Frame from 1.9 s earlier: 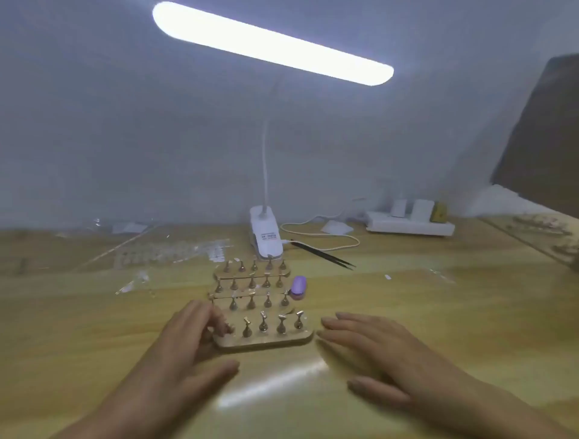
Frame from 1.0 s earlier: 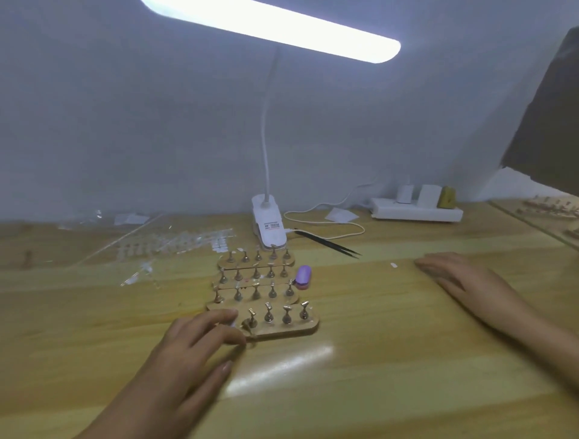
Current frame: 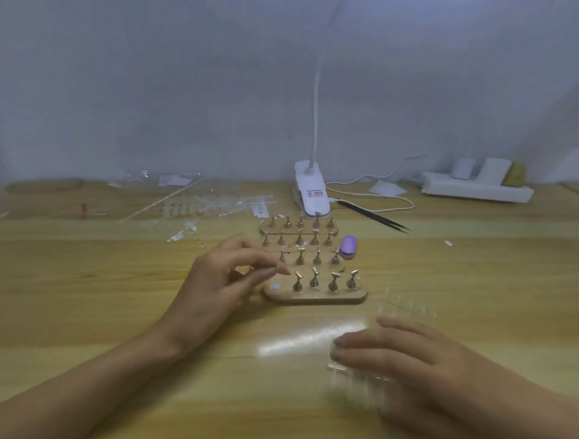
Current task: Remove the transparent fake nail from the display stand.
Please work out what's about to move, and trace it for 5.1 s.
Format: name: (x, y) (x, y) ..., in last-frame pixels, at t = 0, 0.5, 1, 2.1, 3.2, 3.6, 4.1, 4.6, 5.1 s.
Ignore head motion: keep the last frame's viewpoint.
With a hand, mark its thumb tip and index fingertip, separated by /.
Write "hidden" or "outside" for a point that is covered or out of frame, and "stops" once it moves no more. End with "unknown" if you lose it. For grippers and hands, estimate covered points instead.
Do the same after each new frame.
purple buffing block: (348, 246) (348, 246) (351, 249) hidden (366, 254) stops
strip of transparent fake nails: (360, 378) (358, 373) (358, 373) (358, 373) (318, 355) (311, 335) (325, 301) (310, 303) (301, 314)
metal nail holder peg: (283, 282) (280, 281) (278, 280) (266, 281) stops
transparent fake nail: hidden (332, 347) (332, 347) (332, 347) hidden hidden hidden (290, 296) (290, 298)
clear plastic nail sprue: (407, 306) hidden hidden hidden hidden hidden (413, 264) stops
left hand: (277, 270)/(290, 269) (287, 288)/(284, 283) (285, 294)/(284, 281) (274, 308)/(266, 256) (319, 359)/(318, 317) (311, 320)/(295, 295) (302, 301)/(288, 305) (294, 308)/(277, 304) (300, 306)/(279, 308)
right hand: (379, 383)/(337, 343) (417, 284)/(404, 272) (347, 255)/(338, 243) (343, 307)/(340, 258) (334, 350)/(312, 315) (316, 352)/(314, 270) (316, 325)/(320, 238) (327, 311)/(328, 277) (326, 314)/(328, 303)

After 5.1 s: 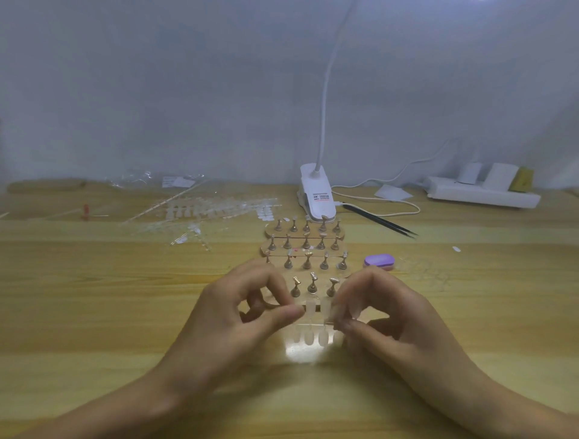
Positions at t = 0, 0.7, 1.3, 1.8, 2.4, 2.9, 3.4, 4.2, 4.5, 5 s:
purple buffing block: (379, 262) (378, 263) (314, 307) (309, 323) (318, 310) (315, 316) (310, 333) (314, 324) (314, 339) (322, 306)
strip of transparent fake nails: (314, 324) (300, 348) stops
transparent fake nail: (299, 306) (285, 273) (307, 288) (310, 296) (309, 294) (309, 293) (316, 302) stops
left hand: (311, 315)/(288, 317) (285, 275)/(282, 281) (314, 293)/(301, 297) (314, 300)/(307, 301) (317, 303)/(309, 302) (315, 301)/(309, 301) (321, 305)/(311, 310) (326, 315)/(315, 316) (318, 305)/(309, 311) (320, 310)/(311, 313)
right hand: (337, 323)/(340, 312) (375, 262)/(372, 240) (319, 313)/(321, 290) (316, 320)/(337, 298) (322, 309)/(337, 278) (319, 312)/(331, 272) (316, 320)/(326, 275) (320, 313)/(333, 269) (319, 313)/(333, 270) (329, 298)/(331, 264)

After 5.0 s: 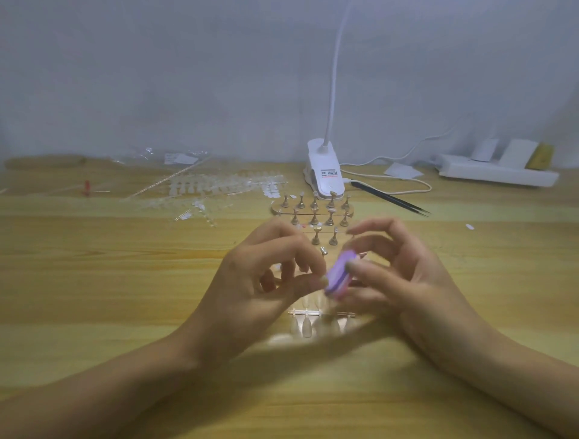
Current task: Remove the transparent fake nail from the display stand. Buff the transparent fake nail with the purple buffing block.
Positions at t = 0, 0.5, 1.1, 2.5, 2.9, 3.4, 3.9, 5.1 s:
purple buffing block: (339, 272) (339, 271) (325, 302) hidden (348, 371) (348, 371) (348, 371) (346, 320)
strip of transparent fake nails: (321, 314) (321, 314) (321, 314) (329, 282) (333, 302) (353, 303) (350, 305) (328, 306)
transparent fake nail: (326, 277) (324, 270) (326, 276) hidden hidden hidden hidden (304, 252)
left hand: (334, 281)/(324, 284) (332, 276)/(323, 276) (332, 279)/(323, 280) (378, 407)/(361, 412) (360, 368)/(359, 396) (373, 384)/(362, 396) (364, 377)/(356, 380) (314, 259)/(296, 262)
right hand: (342, 268)/(344, 235) (343, 269)/(345, 237) (338, 286)/(333, 245) (355, 259)/(335, 248) (345, 277)/(333, 278) (351, 261)/(341, 272) (333, 263)/(336, 257) (354, 326)/(335, 293)

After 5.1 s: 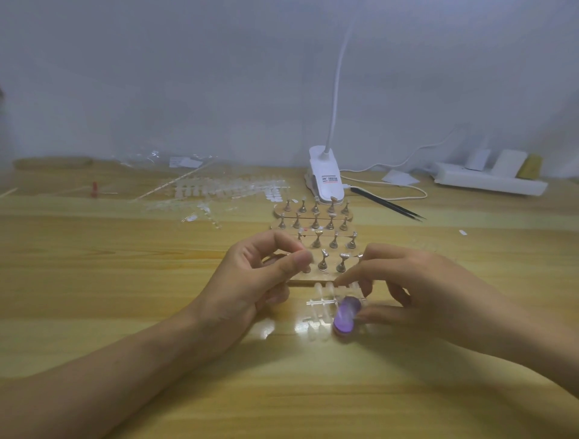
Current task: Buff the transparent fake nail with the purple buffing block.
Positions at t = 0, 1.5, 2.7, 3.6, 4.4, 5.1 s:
purple buffing block: (346, 316) (360, 343) (347, 272) (341, 295) (337, 316) (338, 313)
transparent fake nail: (308, 253) (351, 309) (326, 275) (332, 287) (335, 293) (340, 306)
left hand: (318, 260)/(301, 262) (355, 311)/(345, 312) (336, 279)/(325, 282) (338, 286)/(331, 293) (337, 288)/(331, 292) (337, 293)/(331, 304)
right hand: (354, 323)/(336, 293) (363, 317)/(348, 291) (338, 282)/(327, 279) (339, 298)/(325, 300) (335, 313)/(328, 319) (336, 317)/(320, 308)

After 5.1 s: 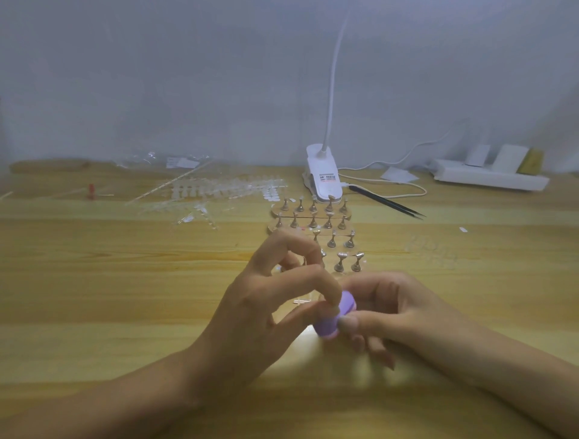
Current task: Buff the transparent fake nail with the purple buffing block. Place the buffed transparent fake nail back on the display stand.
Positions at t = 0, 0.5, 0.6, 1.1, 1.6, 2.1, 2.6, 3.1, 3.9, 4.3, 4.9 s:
purple buffing block: (335, 314) (348, 284) (343, 295) (353, 279) (390, 253) hidden hidden hidden hidden (378, 245) (378, 245)
transparent fake nail: (337, 306) (333, 297) (338, 310) (338, 305) (298, 244) (290, 231) (288, 250) (285, 257) (278, 260) (276, 259) (282, 251)
left hand: (334, 293)/(328, 304) (335, 291)/(330, 294) (339, 298)/(333, 303) (340, 302)/(332, 304) (304, 250)/(297, 258) (292, 230)/(302, 238) (296, 258)/(283, 205) (280, 267)/(291, 218) (285, 266)/(283, 197) (285, 264)/(263, 187) (290, 268)/(277, 191)
right hand: (333, 318)/(317, 309) (340, 305)/(323, 296) (340, 308)/(323, 299) (352, 299)/(333, 279) (387, 251)/(392, 247) (287, 253)/(286, 237) (290, 255)/(286, 245) (288, 263)/(287, 254) (276, 269)/(279, 259) (276, 264)/(274, 257) (309, 218)/(296, 234)

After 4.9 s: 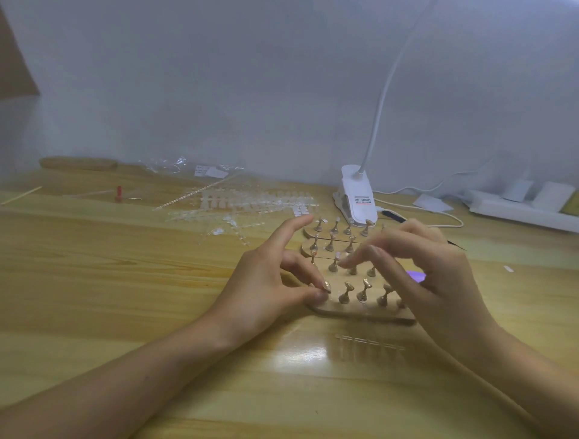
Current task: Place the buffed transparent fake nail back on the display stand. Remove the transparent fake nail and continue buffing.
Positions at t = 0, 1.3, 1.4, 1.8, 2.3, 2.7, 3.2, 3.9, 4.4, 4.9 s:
purple buffing block: (416, 276) (416, 276) (416, 276) (416, 276) (416, 276) (416, 276) (416, 276) (426, 296) (385, 315) (377, 329)
strip of transparent fake nails: (370, 344) (375, 358) (379, 355) (376, 365) (383, 354) (382, 331) (388, 331) (398, 362) stops
metal nail holder peg: (326, 290) hidden hidden hidden (345, 290) (345, 290) (345, 290) hidden hidden hidden
transparent fake nail: hidden hidden hidden (362, 355) (344, 330) (337, 337) (340, 327) (370, 273) (376, 306) (381, 309)
left hand: (330, 298)/(321, 212) (386, 371)/(357, 327) (387, 382)/(367, 326) (378, 362)/(349, 340) (356, 331)/(331, 333) (340, 342)/(320, 335) (341, 333)/(330, 336) (379, 282)/(362, 285) (386, 311)/(372, 312) (388, 319)/(376, 316)
right hand: (365, 248)/(345, 263) (399, 391)/(383, 333) (392, 388)/(390, 331) (385, 390)/(386, 347) (405, 361)/(416, 346) (399, 333)/(414, 334) (399, 337)/(403, 317) (438, 310)/(419, 286) (389, 327)/(388, 301) (386, 330)/(386, 308)

